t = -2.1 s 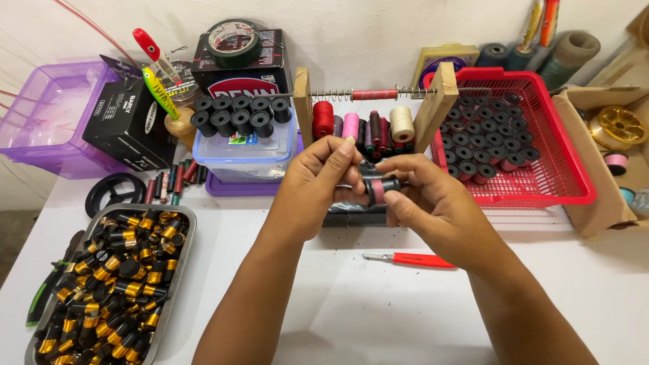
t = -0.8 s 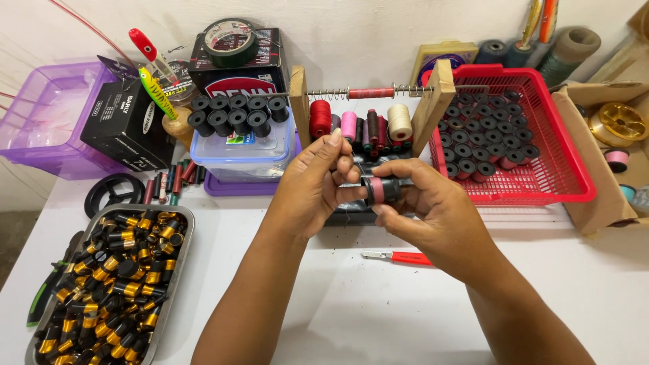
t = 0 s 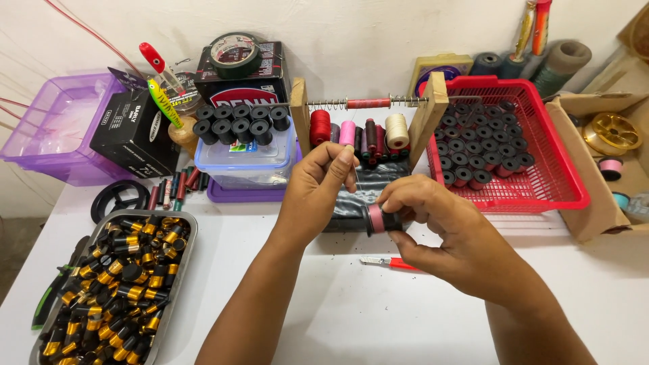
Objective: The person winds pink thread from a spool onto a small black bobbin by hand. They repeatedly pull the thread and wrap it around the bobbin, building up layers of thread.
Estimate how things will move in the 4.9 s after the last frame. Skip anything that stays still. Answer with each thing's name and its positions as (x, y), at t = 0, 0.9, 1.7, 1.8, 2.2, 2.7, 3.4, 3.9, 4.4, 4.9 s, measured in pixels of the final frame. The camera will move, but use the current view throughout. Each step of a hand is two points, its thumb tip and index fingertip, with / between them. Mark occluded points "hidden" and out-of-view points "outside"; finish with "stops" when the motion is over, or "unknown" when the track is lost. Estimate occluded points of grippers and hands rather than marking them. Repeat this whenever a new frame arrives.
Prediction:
black bobbin with pink thread: (380, 219) (467, 144) (389, 225) (389, 229) (389, 228) (407, 231) (451, 169) (399, 223) (405, 238) (444, 226)
left hand: (349, 152)/(356, 168) (409, 219)/(401, 226) (357, 181)/(352, 186) (358, 180)/(353, 185) (362, 178)/(357, 183) (363, 174)/(359, 183) (408, 242)/(402, 248) (366, 201)/(360, 210) (371, 184)/(366, 191) (391, 190)/(388, 199)
right hand: (392, 236)/(388, 215) (482, 152)/(485, 135) (401, 244)/(394, 221) (401, 245)/(393, 223) (401, 244)/(385, 229) (420, 250)/(418, 231) (463, 186)/(469, 161) (406, 239)/(399, 221) (415, 254)/(401, 236) (460, 244)/(463, 214)

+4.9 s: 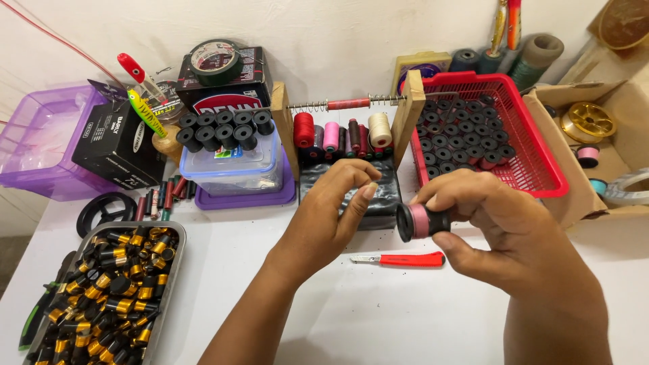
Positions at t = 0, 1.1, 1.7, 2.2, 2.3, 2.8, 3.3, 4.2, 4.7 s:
black bobbin with pink thread: (422, 221) (388, 221) (428, 231) (459, 170) (454, 168) (412, 184) (385, 214) (446, 239) (468, 181)
left hand: (370, 188)/(369, 197) (348, 200)/(348, 205) (371, 197)/(372, 201) (406, 240)/(395, 237) (407, 248)/(398, 242) (387, 245)/(382, 246) (346, 202)/(348, 207) (377, 202)/(378, 214) (412, 282)/(416, 227)
right hand: (438, 238)/(438, 208) (397, 235)/(391, 217) (449, 247)/(441, 216) (473, 186)/(480, 158) (469, 183)/(475, 156) (427, 201)/(421, 176) (399, 226)/(388, 213) (466, 264)/(470, 225) (483, 197)/(495, 168)

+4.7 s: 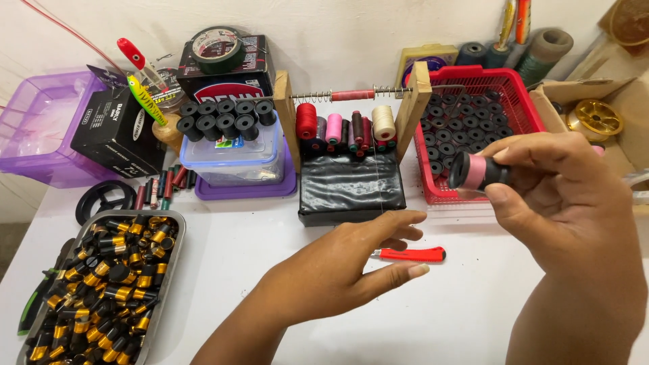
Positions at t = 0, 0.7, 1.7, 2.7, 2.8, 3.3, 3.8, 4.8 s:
black bobbin with pink thread: (478, 172) (414, 191) (398, 236) (477, 230) (485, 219) (462, 187) (434, 187) (383, 248)
left hand: (419, 271)/(423, 218) (373, 227)/(372, 230) (354, 175)/(351, 181) (399, 209)/(403, 213) (406, 222)/(412, 209) (425, 301)/(435, 262) (404, 274)/(399, 269) (332, 170)/(338, 173)
right hand: (493, 189)/(506, 159) (426, 211)/(421, 182) (413, 255)/(403, 230) (491, 264)/(514, 226) (499, 251)/(523, 208) (470, 209)/(481, 166) (442, 209)/(445, 171) (394, 265)/(383, 244)

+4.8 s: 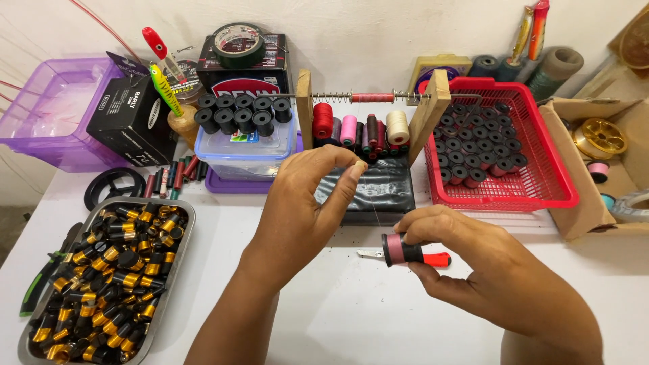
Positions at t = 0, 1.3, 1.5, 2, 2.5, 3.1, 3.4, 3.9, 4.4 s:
black bobbin with pink thread: (401, 249) (518, 208) (502, 194) (433, 185) (389, 230) (431, 236) (491, 191) (477, 160) (421, 198)
left hand: (358, 170)/(361, 173) (424, 271)/(432, 227) (426, 293)/(433, 252) (412, 271)/(404, 271) (360, 175)/(356, 180) (386, 172)/(384, 182) (405, 199)/(409, 212) (421, 233)/(415, 233) (396, 216)/(392, 217)
right hand: (410, 267)/(402, 245) (531, 238)/(560, 199) (511, 216)/(532, 187) (440, 206)/(445, 180) (397, 249)/(391, 227) (439, 259)/(448, 231) (497, 218)/(526, 189) (486, 178)/(503, 157) (428, 218)/(427, 198)

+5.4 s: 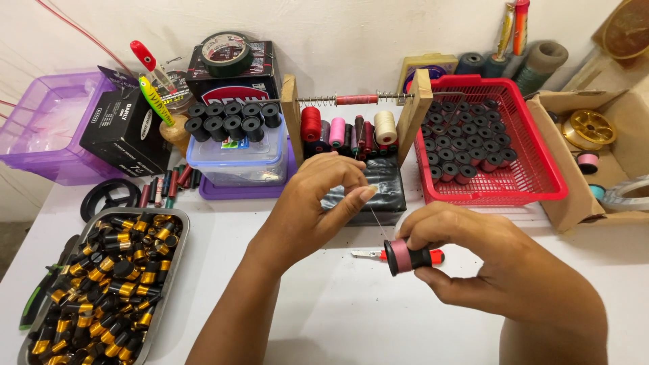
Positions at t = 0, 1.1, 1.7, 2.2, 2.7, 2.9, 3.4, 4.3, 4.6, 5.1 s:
black bobbin with pink thread: (406, 255) (451, 178) (386, 218) (381, 244) (418, 268) (464, 233) (470, 166) (421, 161) (406, 174) (382, 201)
left hand: (370, 193)/(358, 198) (413, 328)/(423, 265) (349, 221)/(348, 226) (326, 169)/(330, 182) (355, 173)/(351, 190) (385, 192)/(379, 209) (404, 227)/(395, 235) (390, 244)/(378, 243) (374, 223)/(372, 233) (360, 189)/(359, 200)
right hand: (418, 271)/(412, 251) (460, 196)/(464, 173) (393, 235)/(382, 219) (390, 263)/(385, 252) (436, 284)/(436, 265) (481, 256)/(499, 226) (483, 183)/(501, 162) (434, 164)/(436, 152) (413, 184)/(418, 168) (394, 214)/(388, 198)

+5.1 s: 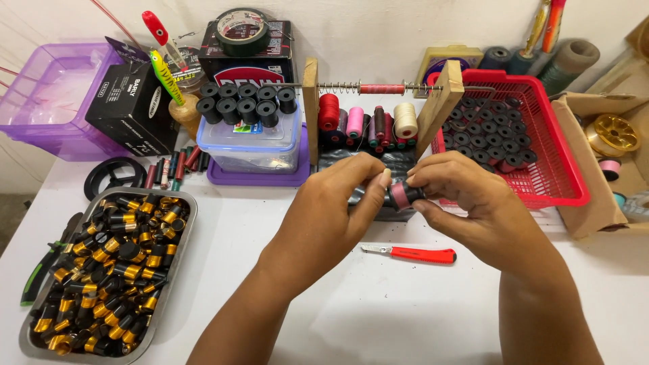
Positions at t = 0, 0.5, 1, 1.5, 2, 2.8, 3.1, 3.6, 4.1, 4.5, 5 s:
black bobbin with pink thread: (404, 194) (438, 164) (447, 163) (468, 151) (470, 150) (431, 264) (414, 231) (434, 183) (449, 173) (449, 171) (455, 165)
left hand: (385, 179)/(381, 191) (400, 166)/(414, 173) (411, 174)/(427, 181) (431, 193)/(447, 190) (431, 207)/(435, 198) (390, 189)/(395, 181) (370, 177)/(364, 183) (381, 218)/(378, 221) (394, 241)/(389, 229) (399, 256)/(400, 235) (406, 258)/(404, 234)
right hand: (415, 207)/(410, 190) (455, 167)/(471, 151) (429, 185)/(457, 155) (470, 166)/(476, 134) (481, 159)/(481, 134) (452, 273)/(430, 249) (422, 246)/(413, 227) (437, 201)/(442, 185) (453, 190)/(460, 173) (452, 190)/(457, 173) (460, 185)/(464, 169)

